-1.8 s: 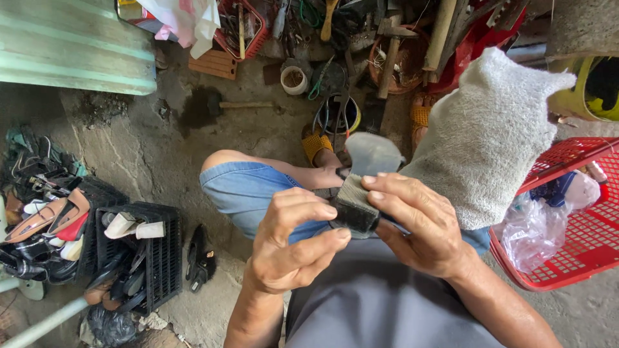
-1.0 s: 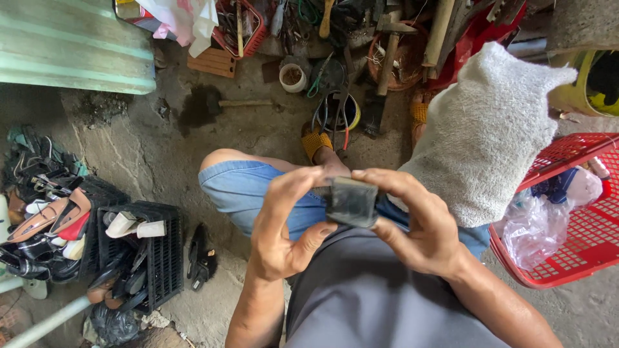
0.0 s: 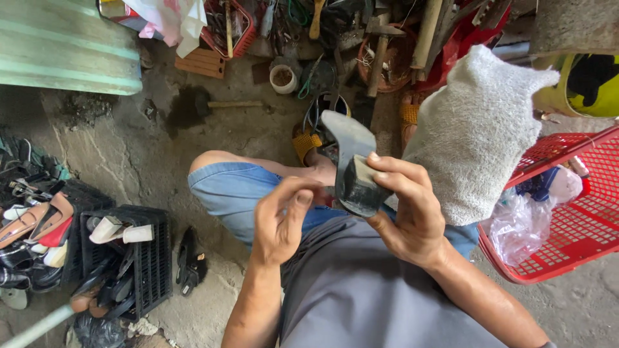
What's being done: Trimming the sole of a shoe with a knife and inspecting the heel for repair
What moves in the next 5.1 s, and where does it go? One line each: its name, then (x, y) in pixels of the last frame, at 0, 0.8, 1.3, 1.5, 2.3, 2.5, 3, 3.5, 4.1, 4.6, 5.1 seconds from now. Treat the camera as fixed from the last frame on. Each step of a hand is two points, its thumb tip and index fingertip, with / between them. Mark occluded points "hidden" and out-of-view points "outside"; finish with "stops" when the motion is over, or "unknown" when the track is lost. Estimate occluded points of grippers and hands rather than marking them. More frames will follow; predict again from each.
black heeled sandal: (354, 166) (289, 163) (295, 140) (305, 119) (361, 106) (376, 110) (468, 181) (477, 161) (494, 169) (468, 157) (466, 177)
white plastic jar of nails: (282, 77) (282, 77) (282, 77) (282, 77) (282, 77) (282, 77) (282, 77) (282, 77) (282, 77) (279, 73) (302, 71)
left hand: (303, 189)/(322, 185) (324, 201)/(293, 154) (328, 205)/(309, 172) (346, 203)/(333, 180) (339, 194)/(318, 156) (345, 194)/(324, 150) (396, 190)/(397, 148) (405, 151)/(443, 103) (291, 105)/(263, 95) (298, 85)/(274, 72) (351, 114)/(297, 78)
right hand: (364, 213)/(380, 173) (342, 219)/(367, 192) (371, 197)/(381, 163) (376, 180)/(360, 154) (363, 188)/(356, 166) (371, 194)/(367, 177) (398, 176)/(402, 176) (413, 199)/(440, 167) (499, 159)/(557, 108) (459, 150)/(529, 92) (462, 176)/(541, 125)

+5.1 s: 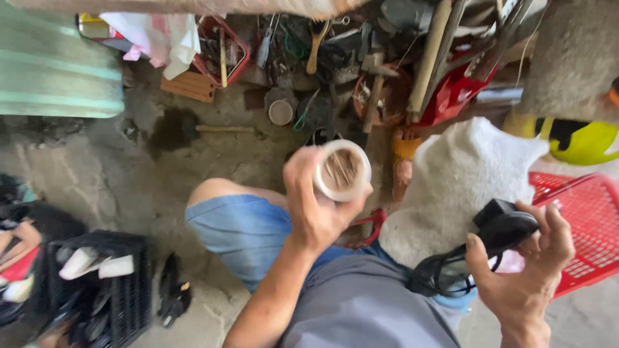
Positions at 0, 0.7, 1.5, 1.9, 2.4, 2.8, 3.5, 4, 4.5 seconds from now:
black heeled sandal: (476, 246) (498, 260) (498, 260) (498, 260) (498, 260) (498, 260) (510, 263) (502, 240) (524, 246)
white plastic jar of nails: (339, 171) (364, 256) (412, 274) (403, 262) outside hidden hidden hidden hidden
left hand: (369, 185)/(318, 153) (384, 253)/(332, 226) (412, 269)/(373, 246) (399, 258)/(348, 204) outside (359, 125)/(371, 148) (490, 273)/(477, 269) (494, 245)/(479, 232) (494, 237)/(488, 228)
right hand: (470, 242)/(550, 213) (412, 282)/(419, 277) (431, 274)/(427, 264) (489, 282)/(495, 284) (509, 255)/(516, 249) (566, 267)/(570, 270) (593, 284)/(594, 282) (556, 265)/(563, 261) (544, 240)/(569, 234)

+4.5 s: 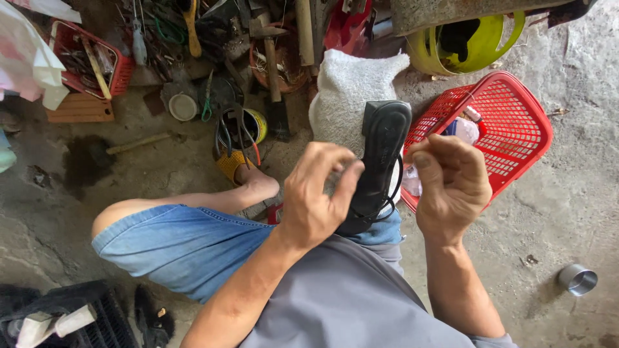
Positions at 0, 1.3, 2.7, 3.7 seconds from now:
black heeled sandal: (375, 166) (367, 168) (364, 153) (360, 151)
left hand: (360, 166)/(353, 159) (374, 127)/(374, 94) (340, 125)/(330, 104) (337, 134)/(324, 117)
right hand: (417, 153)/(436, 139) (388, 174)/(390, 169) (371, 131)/(374, 125) (364, 129)/(367, 123)

